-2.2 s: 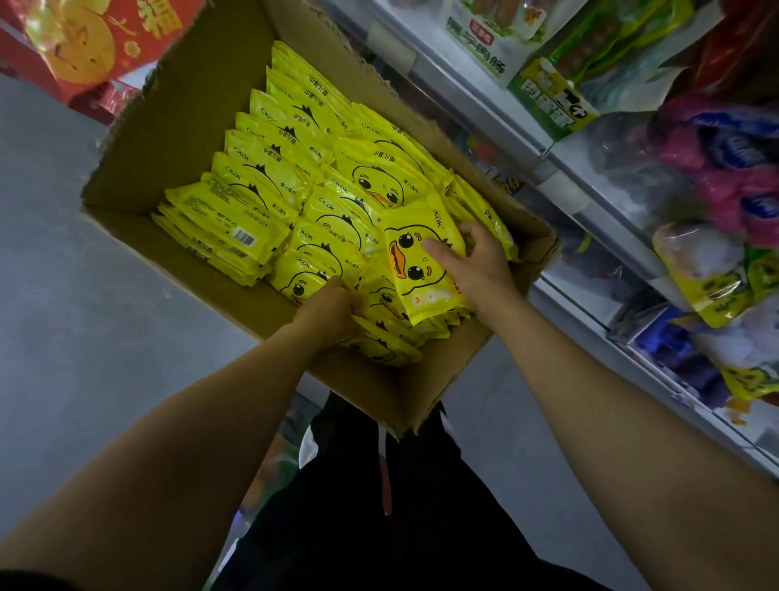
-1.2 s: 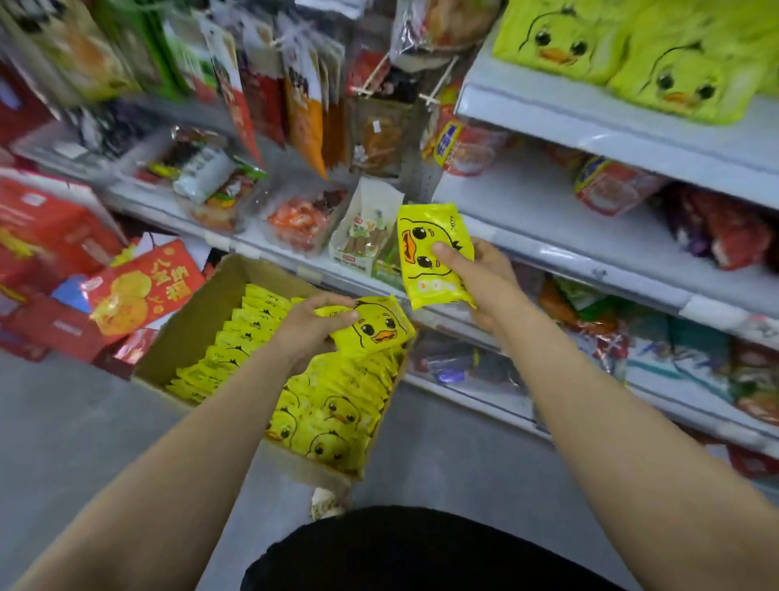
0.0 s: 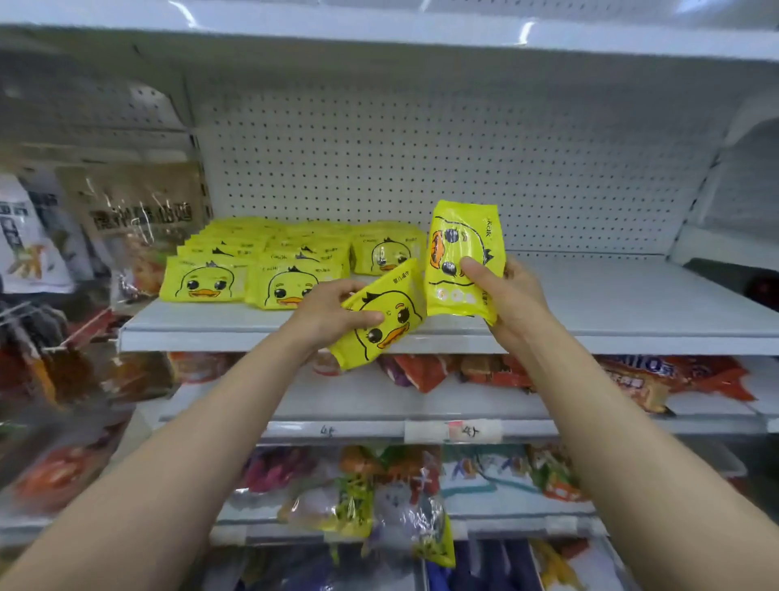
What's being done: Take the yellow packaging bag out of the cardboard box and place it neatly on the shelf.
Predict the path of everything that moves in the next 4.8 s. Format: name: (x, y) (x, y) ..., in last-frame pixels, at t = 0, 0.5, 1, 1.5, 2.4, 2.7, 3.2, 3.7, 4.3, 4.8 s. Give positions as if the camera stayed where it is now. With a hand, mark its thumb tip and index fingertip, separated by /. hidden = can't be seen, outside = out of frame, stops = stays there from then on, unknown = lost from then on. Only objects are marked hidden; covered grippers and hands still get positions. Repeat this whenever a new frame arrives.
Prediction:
yellow duck-print packet: (465, 260) (450, 214) (458, 210) (452, 212) (392, 268) (394, 269) (391, 269) stops
yellow duck-print packet: (380, 317) (387, 277) (391, 258) (390, 257) (380, 240) (380, 240) (380, 240) hidden hidden hidden
left hand: (384, 320)/(378, 296) (391, 278)/(388, 257) (388, 261)/(389, 239) (387, 258)/(384, 234) (367, 269)/(356, 239) (368, 271)/(358, 243) (368, 266)/(356, 239) (328, 275)/(312, 236) (69, 411)/(35, 357) outside
right hand: (460, 268)/(465, 255) (447, 217)/(455, 212) (456, 212)/(461, 208) (451, 217)/(456, 210) (392, 267)/(388, 242) (391, 266)/(394, 244) (393, 259)/(402, 237) (364, 253)/(364, 224) (147, 372)/(134, 324) outside

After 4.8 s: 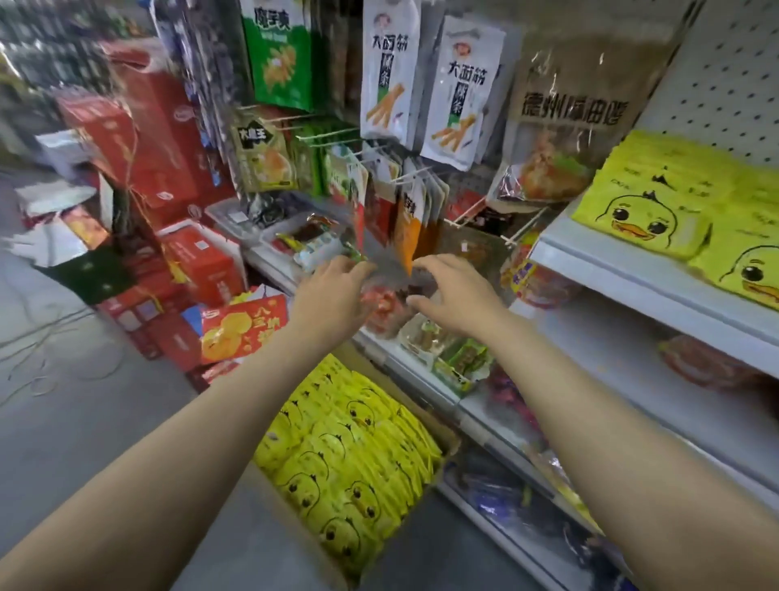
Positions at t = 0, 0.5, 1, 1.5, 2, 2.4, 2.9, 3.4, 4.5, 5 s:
yellow duck-print packet: hidden hidden hidden (365, 491) (348, 447) (353, 426) (520, 445) outside outside outside
yellow duck-print packet: hidden hidden hidden (370, 479) (375, 422) (400, 394) (564, 348) outside outside outside
left hand: (370, 303)/(370, 267) (352, 421)/(352, 397) (360, 483)/(352, 455) (352, 500)/(351, 484) (337, 451)/(329, 449) (347, 404)/(340, 406) (478, 427)/(472, 404) outside outside outside
right hand: (409, 295)/(413, 261) (373, 427)/(382, 408) (372, 485)/(382, 471) (370, 485)/(379, 481) (391, 410)/(393, 414) (396, 393)/(411, 394) (554, 350)/(563, 340) outside outside outside

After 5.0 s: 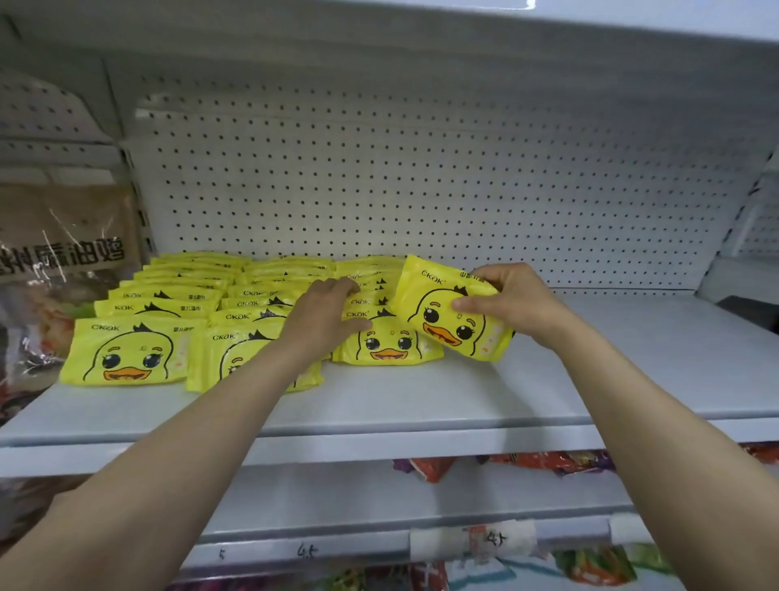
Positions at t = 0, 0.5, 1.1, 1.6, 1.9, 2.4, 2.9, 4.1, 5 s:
yellow duck-print packet: (387, 338) (378, 314) (378, 314) hidden hidden hidden hidden hidden hidden
yellow duck-print packet: (453, 308) (397, 349) (392, 354) (395, 353) stops
left hand: (369, 322)/(356, 291) (337, 336)/(321, 310) (348, 352)/(330, 320) (345, 346)/(326, 314) (306, 345)/(285, 304) outside outside outside outside
right hand: (452, 307)/(456, 294) (395, 347)/(392, 318) (379, 373)/(369, 317) (378, 372)/(370, 317) (350, 331)/(342, 286) (48, 371)/(40, 296) outside outside outside

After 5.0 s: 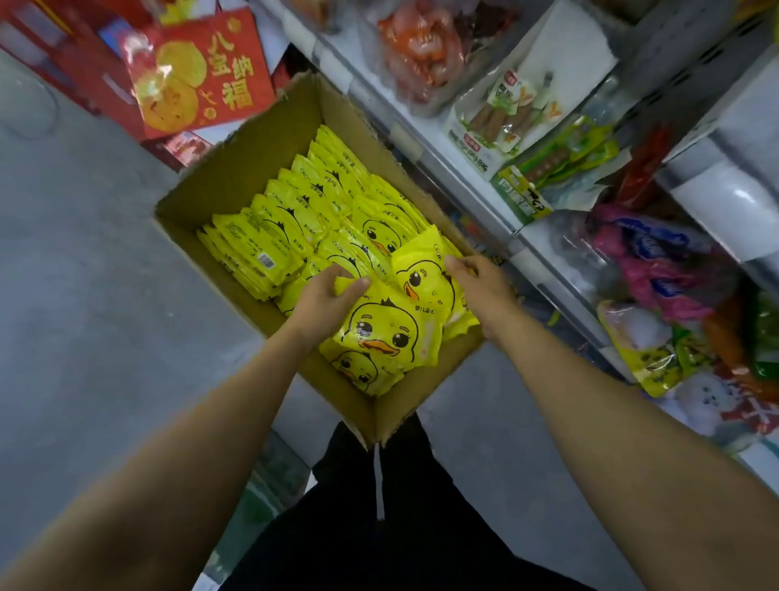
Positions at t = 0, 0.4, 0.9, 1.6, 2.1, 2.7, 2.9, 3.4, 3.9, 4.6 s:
yellow duck-print packet: (387, 327) (401, 332) (520, 397) outside hidden hidden hidden outside outside outside
yellow duck-print packet: (431, 280) (466, 275) (705, 315) hidden hidden hidden hidden hidden hidden hidden
left hand: (370, 279)/(355, 285) (398, 311)/(391, 280) (516, 382)/(496, 312) outside unknown
right hand: (443, 258)/(451, 265) (461, 271)/(476, 272) (711, 262)/(684, 271) unknown

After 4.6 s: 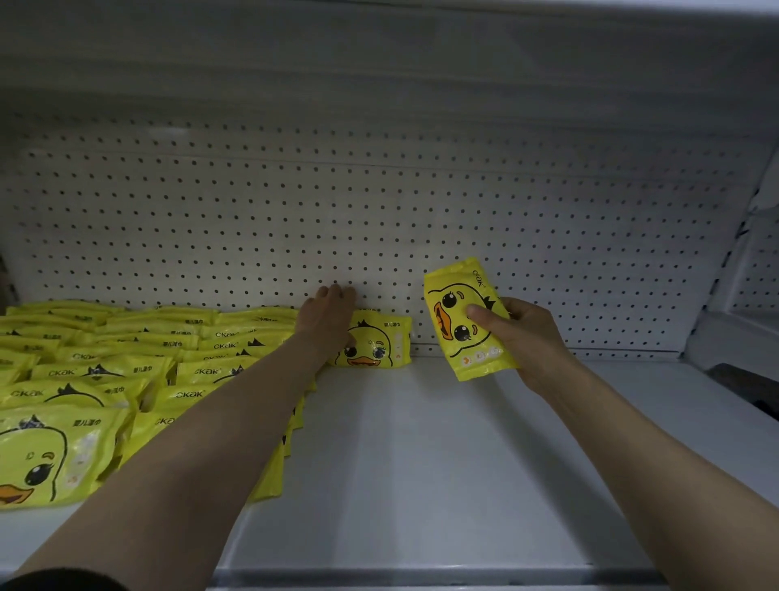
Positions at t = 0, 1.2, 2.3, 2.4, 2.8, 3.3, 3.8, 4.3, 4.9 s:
yellow duck-print packet: (369, 340) (335, 317) hidden hidden hidden hidden hidden hidden hidden
yellow duck-print packet: (470, 319) (368, 349) (368, 336) stops
left hand: (354, 343)/(348, 300) (339, 349)/(321, 321) (231, 415)/(218, 352) (165, 467)/(152, 387) outside outside outside outside outside
right hand: (468, 312)/(472, 308) (364, 347)/(369, 312) (288, 374)/(304, 331) (244, 417)/(262, 361) outside outside outside outside outside

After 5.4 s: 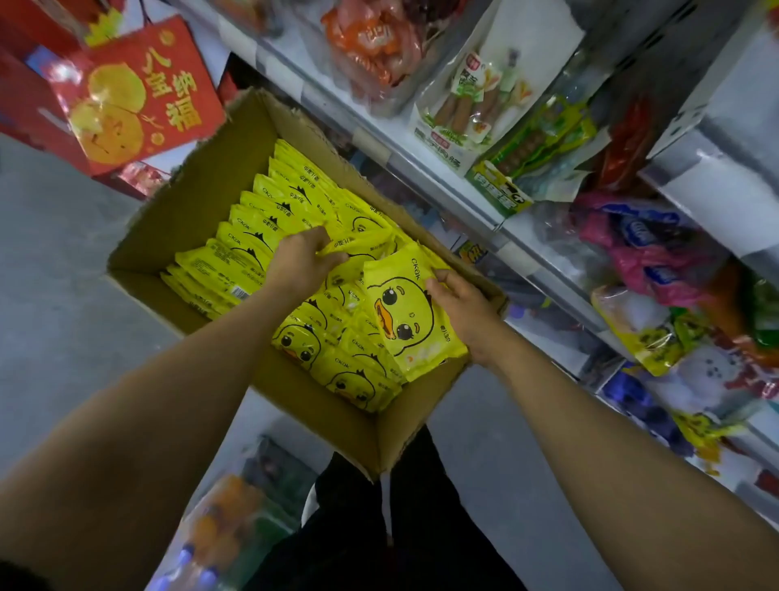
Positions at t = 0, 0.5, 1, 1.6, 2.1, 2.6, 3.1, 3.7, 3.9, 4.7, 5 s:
yellow duck-print packet: (357, 256) (384, 284) outside hidden hidden hidden hidden hidden hidden hidden hidden
yellow duck-print packet: (411, 311) (489, 326) outside hidden hidden hidden hidden hidden hidden outside hidden
left hand: (347, 254)/(326, 247) (377, 274)/(342, 242) outside unknown
right hand: (419, 275)/(415, 277) (480, 319)/(483, 296) outside unknown

